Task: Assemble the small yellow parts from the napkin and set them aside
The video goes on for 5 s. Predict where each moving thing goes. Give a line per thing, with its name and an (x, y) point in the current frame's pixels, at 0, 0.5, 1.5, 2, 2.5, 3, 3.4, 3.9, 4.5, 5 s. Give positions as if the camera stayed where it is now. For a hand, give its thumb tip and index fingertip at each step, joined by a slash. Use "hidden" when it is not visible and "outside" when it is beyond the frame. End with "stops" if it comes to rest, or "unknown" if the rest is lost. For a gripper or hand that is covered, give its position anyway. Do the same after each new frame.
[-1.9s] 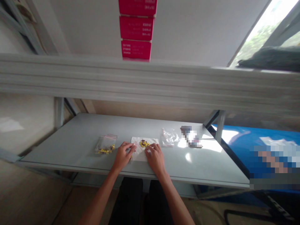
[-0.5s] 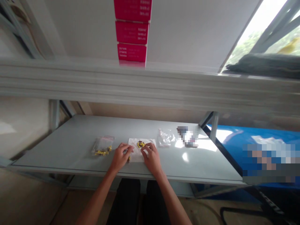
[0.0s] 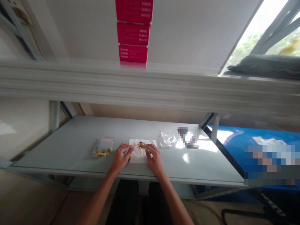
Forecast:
small clear zip bag: (131, 155) (131, 154) (136, 157) (134, 157) (136, 161) (136, 165) stops
left hand: (134, 148)/(135, 150) (132, 146)/(133, 150) (138, 152)/(138, 153) (137, 151)/(138, 148) (136, 151)/(137, 152) (137, 153)/(137, 155) (137, 154)/(136, 156) (137, 153)/(136, 155) (138, 154)/(137, 156) (136, 153)/(135, 154)
right hand: (146, 150)/(140, 147) (142, 153)/(137, 148) (143, 151)/(142, 153) (140, 154)/(138, 152) (142, 153)/(142, 150) (140, 155)/(139, 157) stops

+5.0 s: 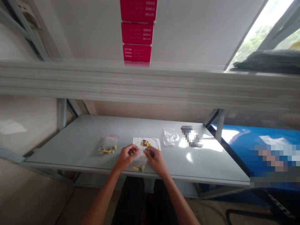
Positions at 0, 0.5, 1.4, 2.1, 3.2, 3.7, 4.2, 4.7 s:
small clear zip bag: (140, 161) (139, 162) (137, 164) (137, 163) (102, 149) (107, 147) stops
small clear zip bag: hidden hidden hidden (171, 137) (170, 138) (164, 147) (142, 151) (143, 152)
left hand: (140, 150)/(139, 152) (141, 151)/(140, 153) (142, 153)/(141, 155) (139, 151)/(141, 156) (120, 147)/(123, 142) (145, 152)/(148, 144) (134, 144)/(134, 148) (139, 147)/(139, 150)
right hand: (145, 151)/(144, 153) (144, 151)/(143, 155) (142, 154)/(144, 158) (145, 152)/(144, 157) (170, 142)/(171, 137) (167, 144)/(164, 144) (152, 144)/(149, 143) (151, 144)/(149, 145)

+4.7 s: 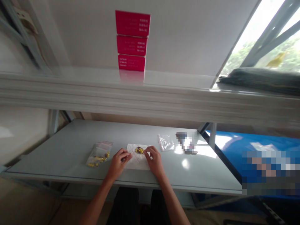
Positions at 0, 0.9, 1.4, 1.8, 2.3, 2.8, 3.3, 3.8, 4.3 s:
small clear zip bag: (136, 160) (136, 163) (134, 163) (134, 162) (131, 160) (132, 162) (129, 163) (129, 162) (131, 163)
right hand: (145, 152)/(143, 153) (138, 157)/(139, 160) (138, 159)/(136, 161) (139, 159)/(136, 159) (147, 154)/(144, 154) (138, 159)/(134, 158) (148, 152)/(145, 151) (146, 153)/(143, 154) (137, 160)/(134, 159)

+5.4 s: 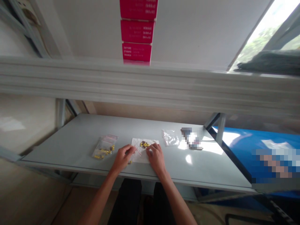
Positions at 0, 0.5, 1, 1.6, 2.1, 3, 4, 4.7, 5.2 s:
small clear zip bag: (133, 157) (136, 158) (133, 158) (138, 157) (140, 159) (138, 166) (138, 162) (137, 162) (137, 165)
left hand: (135, 148)/(136, 154) (139, 151)/(141, 152) (135, 148)/(138, 149) (140, 151)/(142, 151) (138, 150)/(137, 153) (140, 153)/(139, 156) (138, 151)/(137, 154) (138, 153)/(137, 153) (140, 155)/(139, 156)
right hand: (149, 149)/(145, 149) (141, 155)/(138, 155) (150, 149)/(145, 149) (142, 154)/(139, 152) (145, 152)/(144, 146) (142, 154)/(141, 157) (142, 153)/(142, 156) (143, 152)/(145, 159) (142, 155)/(143, 161)

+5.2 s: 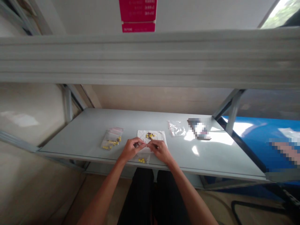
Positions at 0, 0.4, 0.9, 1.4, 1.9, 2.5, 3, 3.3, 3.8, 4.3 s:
small clear zip bag: (144, 154) (144, 154) (112, 138) stops
small clear zip bag: (177, 128) (177, 128) (177, 128) (176, 131) (150, 144) (139, 151) (138, 150) (141, 150) (137, 150) (138, 151)
left hand: (146, 145)/(145, 146) (144, 142)/(145, 147) (118, 128)/(117, 126) (137, 139)/(140, 138) (144, 138)/(144, 142) (142, 143)/(142, 138) (143, 143)/(143, 137) (145, 145)/(145, 138) (141, 142)/(140, 137) (143, 143)/(143, 138)
right hand: (148, 145)/(149, 151) (149, 145)/(148, 150) (165, 137)/(161, 135) (179, 138)/(176, 139) (158, 137)/(154, 138) (149, 140)/(146, 140) (147, 142)/(144, 142) (147, 143)/(145, 144) (151, 141)/(146, 139) (151, 140)/(148, 140)

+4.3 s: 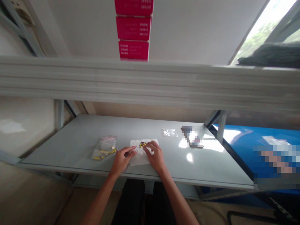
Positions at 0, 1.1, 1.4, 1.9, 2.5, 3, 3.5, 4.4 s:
right hand: (145, 148)/(142, 148) (148, 148)/(144, 143) (147, 147)/(145, 148) (147, 148)/(144, 149) (141, 153)/(140, 153) (144, 151)/(140, 146) (147, 149)/(144, 149) (151, 148)/(147, 145)

